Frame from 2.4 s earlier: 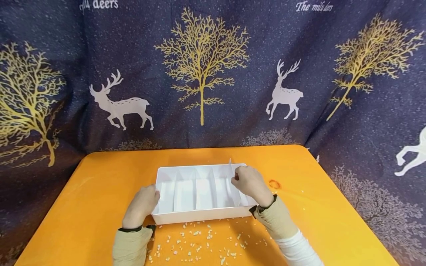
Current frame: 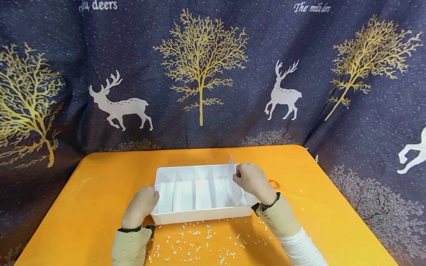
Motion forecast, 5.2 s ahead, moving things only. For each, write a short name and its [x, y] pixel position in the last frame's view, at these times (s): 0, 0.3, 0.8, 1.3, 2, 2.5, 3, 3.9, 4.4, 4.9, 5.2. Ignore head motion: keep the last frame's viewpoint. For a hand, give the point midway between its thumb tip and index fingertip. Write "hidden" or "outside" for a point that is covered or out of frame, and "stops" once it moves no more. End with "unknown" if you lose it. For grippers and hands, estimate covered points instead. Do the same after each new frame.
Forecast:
white rectangular plastic divider: [234, 183] [235, 182] [235, 181] [235, 181] [236, 180] [236, 181] [237, 180] [239, 179] [241, 179] [242, 179] [244, 179]
right hand: [238, 179] [239, 178] [239, 178] [240, 177] [240, 177] [241, 177] [241, 176] [244, 174] [246, 173] [248, 173] [250, 172]

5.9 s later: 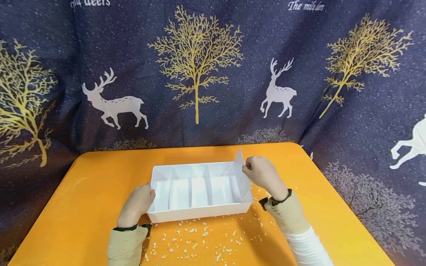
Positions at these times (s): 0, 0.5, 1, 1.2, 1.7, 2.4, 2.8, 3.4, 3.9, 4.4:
white rectangular plastic divider: [242, 176] [245, 176] [249, 173] [250, 173] [252, 173] [256, 172] [260, 172] [262, 175] stops
right hand: [248, 169] [253, 167] [256, 167] [257, 167] [259, 167] [263, 168] [268, 168] [271, 170] [271, 172] [271, 175]

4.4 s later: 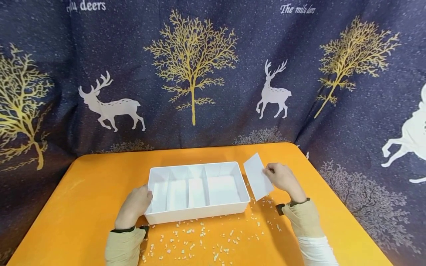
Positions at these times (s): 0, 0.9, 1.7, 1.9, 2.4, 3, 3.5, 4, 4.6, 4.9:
white rectangular plastic divider: [258, 177] [259, 180] [259, 181] [260, 181] [259, 182] stops

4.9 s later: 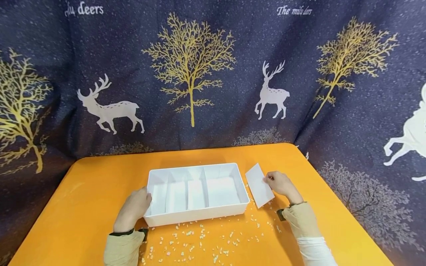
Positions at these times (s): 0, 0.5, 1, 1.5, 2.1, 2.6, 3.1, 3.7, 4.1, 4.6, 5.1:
right hand: [265, 182] [265, 184] [266, 184] [267, 186] [270, 186] [271, 187] stops

